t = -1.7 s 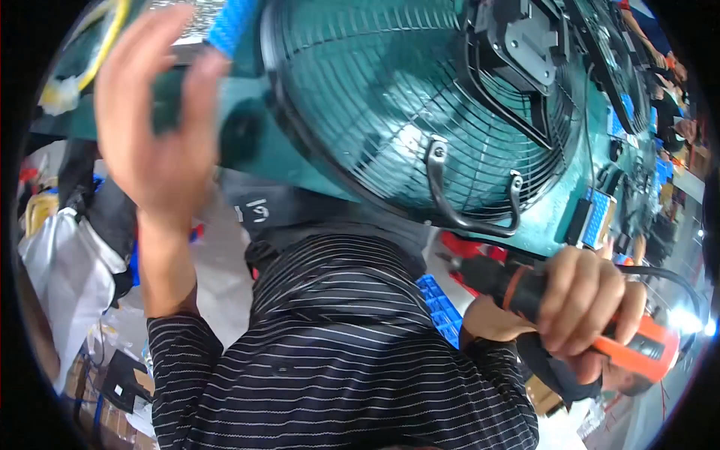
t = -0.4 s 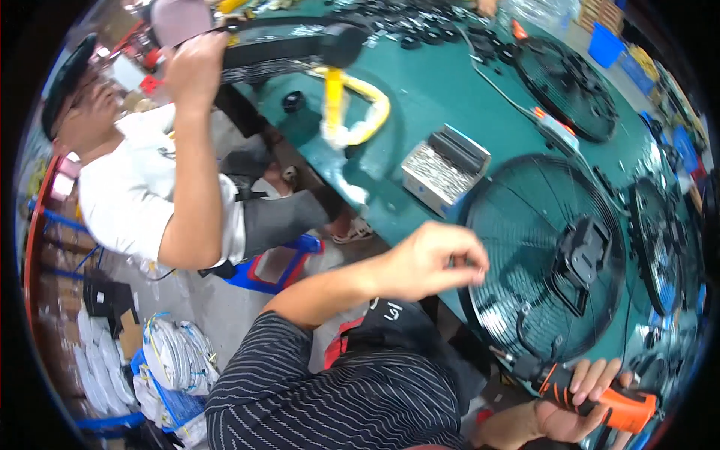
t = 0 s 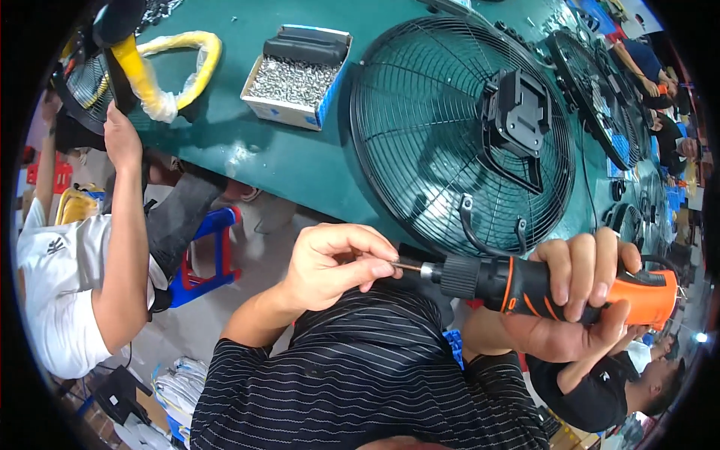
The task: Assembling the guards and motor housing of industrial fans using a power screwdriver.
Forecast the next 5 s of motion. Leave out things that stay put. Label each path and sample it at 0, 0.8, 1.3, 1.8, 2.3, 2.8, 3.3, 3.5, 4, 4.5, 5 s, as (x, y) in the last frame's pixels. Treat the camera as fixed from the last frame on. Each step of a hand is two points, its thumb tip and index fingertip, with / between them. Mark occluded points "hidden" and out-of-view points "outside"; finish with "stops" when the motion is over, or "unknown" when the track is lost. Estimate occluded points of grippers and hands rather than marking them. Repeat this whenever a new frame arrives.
orange and black power screwdriver: (551, 290) (532, 260) (499, 227) (486, 197) (486, 179) (460, 127) (493, 138) (485, 148) (478, 161) (453, 186) (622, 295)
small silver screw: (396, 265) (389, 226) (366, 161) (352, 154) (357, 167) (350, 163) (365, 173) (360, 170) hidden hidden hidden
left hand: (384, 269)/(392, 257) (376, 235)/(383, 214) (374, 210)/(352, 157) (375, 211)/(361, 163) (382, 214)/(363, 161) (383, 209)/(364, 161) (385, 202)/(365, 157) (385, 204)/(364, 159) (382, 209)/(364, 162) (377, 203)/(355, 156) (421, 243)/(418, 193)
right hand: (627, 316)/(637, 247) (604, 269)/(605, 198) (490, 214)/(530, 132) (448, 127)/(484, 68) (454, 78)/(457, 53) (410, 16)/(406, 36) (444, 40)/(457, 21) (446, 57)/(450, 27) (453, 85)/(446, 35) (385, 183)/(385, 64) (662, 300)/(665, 272)

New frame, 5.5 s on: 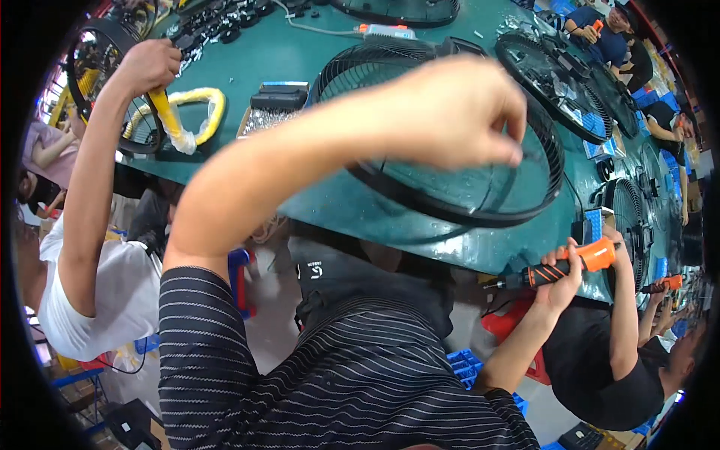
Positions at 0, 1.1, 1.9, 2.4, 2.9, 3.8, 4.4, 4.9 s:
orange and black power screwdriver: (557, 268) (545, 204) (547, 218) stops
black wire fan guard with motor housing and rim: (433, 141) (425, 0) outside hidden hidden hidden hidden (228, 47)
black fan rim ring: hidden hidden hidden (494, 449) (494, 449) (426, 436) outside (608, 202)
left hand: (512, 163)/(505, 141) outside outside (280, 15)/(280, 1) (410, 213)/(424, 198) (415, 210)/(415, 194) (407, 211)/(414, 191) (375, 240)/(375, 222)
right hand: (574, 248)/(570, 238) (511, 229)/(540, 215) (470, 253)/(485, 242) (453, 246)/(472, 236) (577, 398)/(583, 401) outside/(485, 449) outside (460, 320)/(469, 276)

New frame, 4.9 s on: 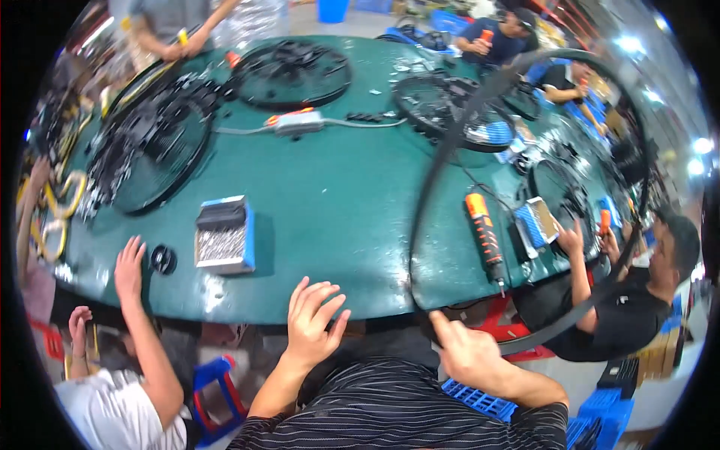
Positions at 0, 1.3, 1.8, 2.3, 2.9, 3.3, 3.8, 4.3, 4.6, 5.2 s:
black fan rim ring: (529, 202) (397, 246) (382, 252) (368, 249) (362, 241) (373, 214) (358, 230) (375, 236) stops
left hand: (346, 314)/(341, 300) (238, 281)/(246, 261) (245, 280)/(250, 264) (286, 282)/(263, 257) (279, 260)/(274, 225) (373, 313)/(329, 264) (332, 306)/(296, 266) (292, 267)/(269, 243) (310, 301)/(275, 273) (338, 297)/(296, 271)
right hand: (444, 348)/(436, 312) (502, 255)/(498, 231) (505, 254)/(495, 232) (488, 245)/(486, 231) (446, 317)/(439, 310) (478, 283)/(486, 259) (452, 293)/(433, 301) (409, 316)/(386, 318) (421, 334)/(423, 312) (387, 324)/(397, 319)

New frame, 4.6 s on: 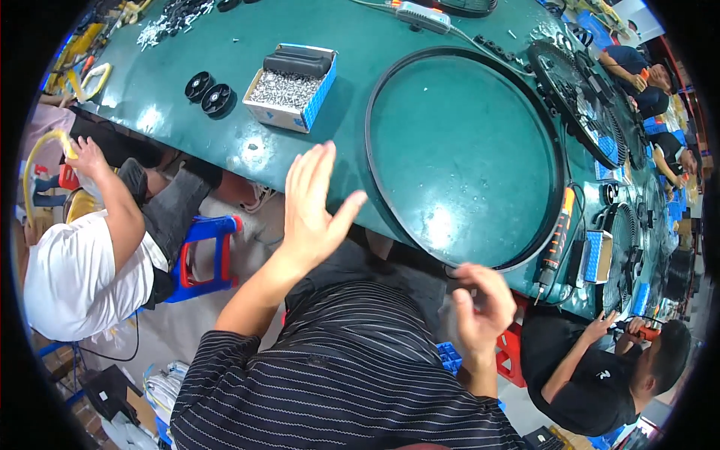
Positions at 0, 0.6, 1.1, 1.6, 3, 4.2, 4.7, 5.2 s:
orange and black power screwdriver: (557, 240) (557, 240) (557, 240) (557, 240) (557, 240) (557, 240) (552, 224) (550, 227)
black wire fan guard with motor housing: (576, 103) (576, 103) (576, 103) (576, 103) outside (644, 92) stops
left hand: (356, 195)/(332, 146) (387, 206)/(355, 157) (363, 158)/(356, 123) (349, 172)/(348, 130) (358, 174)/(351, 132) (330, 140)/(327, 107) (320, 136)/(321, 103) (335, 148)/(332, 109)
right hand: (451, 293)/(466, 271) (419, 262)/(434, 263) (387, 273)/(400, 232) (590, 144)/(622, 120) outside (628, 234)/(639, 250) (530, 239)/(557, 232) (538, 253)/(550, 250)

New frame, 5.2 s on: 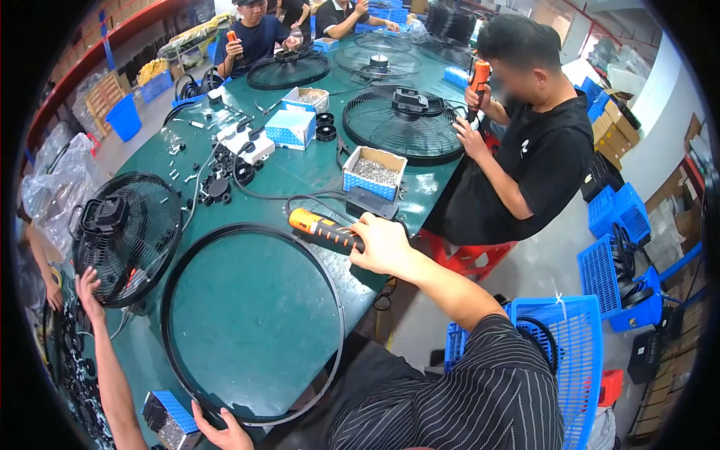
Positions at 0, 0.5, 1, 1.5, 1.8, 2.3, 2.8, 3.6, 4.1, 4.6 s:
black wire fan guard with motor housing: (378, 58) (378, 58) (378, 58) (378, 58) (378, 58) (378, 58) (378, 58) (365, 82) (216, 183) (218, 358)
left hand: (220, 408)/(192, 398) (225, 407)/(195, 399) (223, 406)/(196, 398) (224, 404)/(195, 395) (224, 403)/(196, 397) (228, 408)/(199, 395) (220, 402)/(195, 395) (202, 401)/(179, 390) (181, 363)/(131, 336) outside/(197, 433)
right hand: (358, 253)/(360, 234) (337, 270)/(331, 247) (335, 272)/(330, 250) (334, 271)/(330, 250) (335, 270)/(331, 249) (344, 259)/(341, 238) (395, 123)/(400, 83) (365, 76)/(393, 72) outside (188, 4)/(183, 7)

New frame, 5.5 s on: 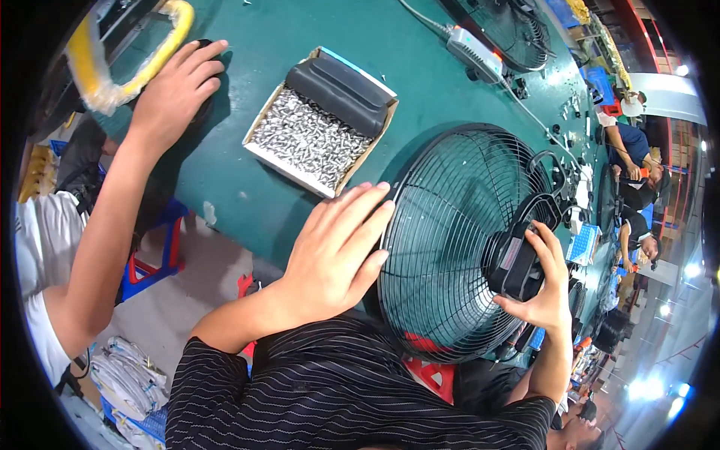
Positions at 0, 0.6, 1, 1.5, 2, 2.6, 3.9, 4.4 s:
orange and black power screwdriver: (518, 314) (518, 314) (518, 314) (518, 314) (518, 314) (518, 314) (522, 298) hidden
black fan rim ring: (467, 242) (467, 242) (467, 242) (462, 246) (451, 242) (446, 241) (460, 255) (460, 255)
black wire fan guard with motor housing: (470, 242) (474, 231) (476, 240) (478, 257) (463, 248) (452, 242) (464, 251) (464, 251)
left hand: (377, 256)/(389, 206) (370, 258)/(389, 216) (361, 239)/(380, 193) (371, 189)/(370, 145) (354, 116)/(369, 79) (313, 158)/(315, 106) (308, 143)/(307, 106) (317, 129)/(318, 122)
right hand: (504, 299)/(532, 234) (504, 305)/(530, 236) (543, 315)/(546, 302) (489, 312)/(506, 305) (442, 355)/(484, 337) (442, 353)/(509, 323) (509, 306)/(527, 300) (524, 331)/(536, 319)

